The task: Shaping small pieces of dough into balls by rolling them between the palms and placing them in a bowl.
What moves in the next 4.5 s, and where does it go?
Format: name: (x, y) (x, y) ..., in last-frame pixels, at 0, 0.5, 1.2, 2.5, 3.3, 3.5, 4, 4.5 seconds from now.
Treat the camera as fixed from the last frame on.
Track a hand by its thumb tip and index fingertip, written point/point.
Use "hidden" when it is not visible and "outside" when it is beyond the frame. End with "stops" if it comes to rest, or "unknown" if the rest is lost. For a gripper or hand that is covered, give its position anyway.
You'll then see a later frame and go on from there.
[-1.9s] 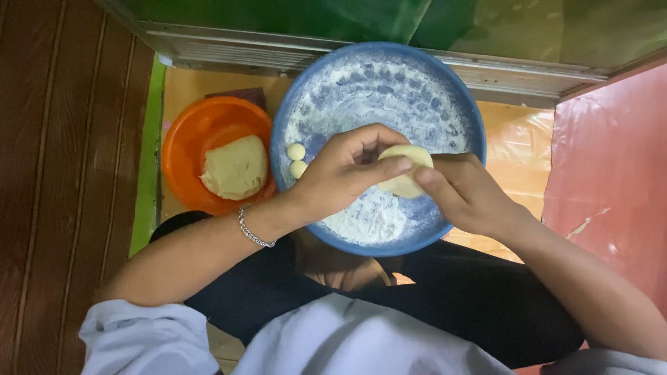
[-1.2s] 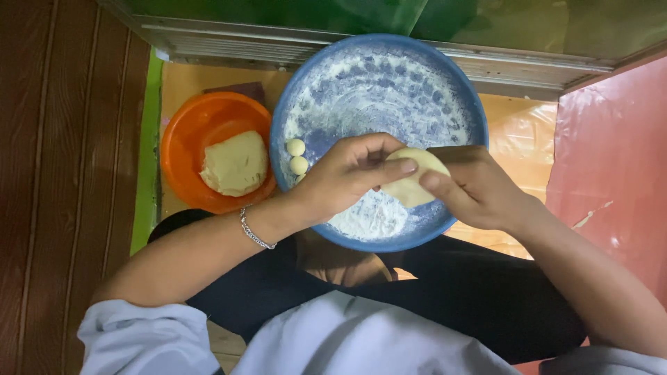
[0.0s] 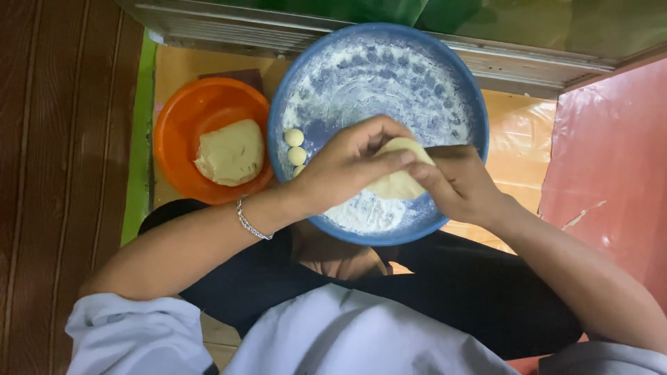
small piece of pale dough: (401, 170) (404, 164) (402, 171) (404, 194) (400, 171) (413, 167) (409, 155) (399, 153)
left hand: (410, 154)/(415, 148) (403, 148)/(405, 137) (409, 151)/(414, 140) (417, 187)/(420, 171) (411, 169)/(421, 114) (414, 162)/(412, 114) (406, 153)/(406, 96) (397, 145)/(401, 90)
right hand: (420, 167)/(429, 192) (425, 161)/(446, 191) (414, 165)/(433, 191) (415, 213)/(433, 208) (417, 170)/(444, 191) (425, 163)/(444, 187) (416, 167)/(415, 179) (424, 149)/(419, 171)

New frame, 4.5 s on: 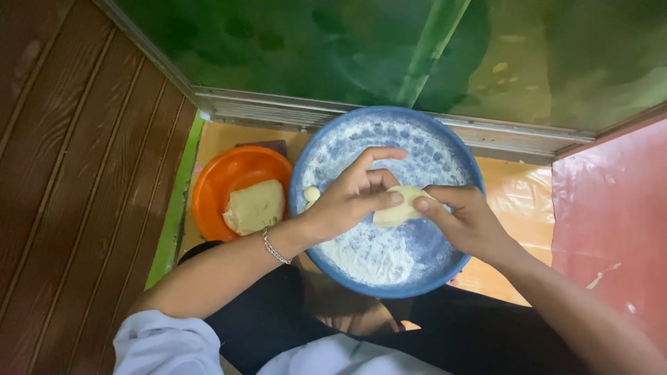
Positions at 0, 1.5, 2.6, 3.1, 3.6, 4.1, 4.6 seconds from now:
small piece of pale dough: (403, 205) (409, 205) (405, 208) (405, 203) (406, 208) (407, 211) (416, 213)
left hand: (400, 197)/(403, 155) (406, 200)/(411, 182) (403, 204)/(404, 196) (398, 199)/(393, 178) (404, 207)/(401, 170) (404, 208)/(402, 176) (409, 214)/(405, 160)
right hand: (425, 203)/(422, 222) (428, 199)/(426, 202) (416, 214)/(417, 199) (424, 207)/(419, 201) (423, 211)/(421, 210) (419, 219)/(418, 207) (428, 203)/(424, 200)

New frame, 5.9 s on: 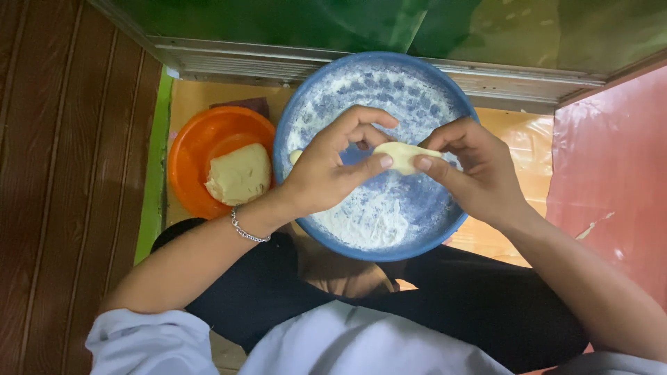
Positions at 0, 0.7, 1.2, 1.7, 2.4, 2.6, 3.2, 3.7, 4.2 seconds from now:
small piece of pale dough: (404, 158) (397, 170) (398, 164) (401, 167) (398, 156) (398, 169) (450, 144) (429, 178) (418, 158)
left hand: (392, 162)/(397, 123) (394, 169)/(392, 111) (389, 154)/(391, 155) (393, 164)/(394, 156) (378, 154)/(384, 112) (384, 160)/(399, 119) (437, 140)/(457, 97) (375, 130)/(413, 126) (405, 156)/(421, 152)
right hand: (420, 163)/(427, 152) (411, 175)/(412, 171) (423, 167)/(419, 168) (414, 162)/(413, 152) (413, 159)/(408, 158) (411, 164)/(403, 156) (448, 154)/(450, 122) (432, 189)/(426, 179) (433, 139)/(437, 136)

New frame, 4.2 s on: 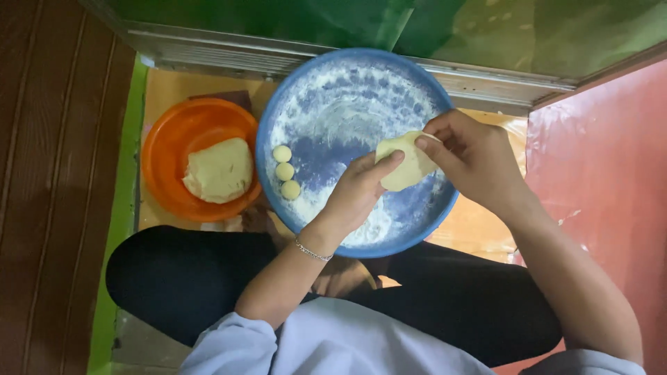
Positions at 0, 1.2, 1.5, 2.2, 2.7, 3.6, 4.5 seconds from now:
small piece of pale dough: (407, 160) (396, 145) (411, 168) (403, 165) (403, 167) (396, 164) (397, 160)
left hand: (394, 157)/(410, 154) (384, 156)/(391, 137) (398, 179)/(399, 164) (395, 174)/(397, 156) (395, 171)/(391, 154) (392, 169)/(394, 141) (395, 175)/(379, 153)
right hand: (423, 142)/(427, 140) (423, 147)/(433, 127) (425, 155)/(434, 137) (405, 177)/(420, 128) (420, 170)/(412, 157) (412, 169)/(405, 162) (406, 173)/(414, 152)

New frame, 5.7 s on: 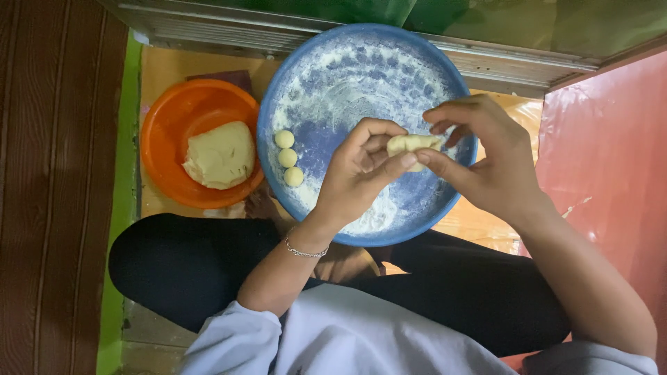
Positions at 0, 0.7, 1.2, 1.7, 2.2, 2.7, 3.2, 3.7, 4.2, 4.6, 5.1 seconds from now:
left hand: (411, 165)/(404, 136) (400, 161)/(397, 113) (404, 156)/(399, 114) (407, 156)/(406, 134) (415, 161)/(412, 129) (403, 171)/(406, 127) (408, 169)/(403, 138) (409, 170)/(401, 147) (418, 178)/(407, 143) (403, 169)/(409, 137) (409, 172)/(407, 144)
right hand: (419, 158)/(432, 117) (414, 158)/(430, 115) (425, 158)/(422, 147) (422, 156)/(423, 139) (426, 153)/(427, 134) (423, 157)/(426, 131) (421, 170)/(424, 159) (423, 163)/(425, 142) (433, 158)/(434, 137) (415, 169)/(431, 130) (426, 185)/(422, 159)

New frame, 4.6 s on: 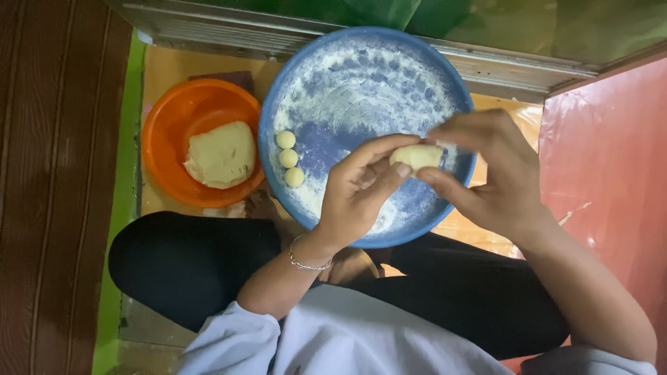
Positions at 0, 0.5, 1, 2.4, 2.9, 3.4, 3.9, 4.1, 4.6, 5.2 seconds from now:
right hand: (419, 173)/(436, 135) (430, 190)/(426, 163) (431, 165)/(436, 150) (430, 168)/(440, 139) (422, 175)/(426, 158) (426, 165)/(432, 143) (425, 159)/(432, 134) (424, 163)/(430, 144) (427, 167)/(431, 137) (425, 166)/(426, 158)

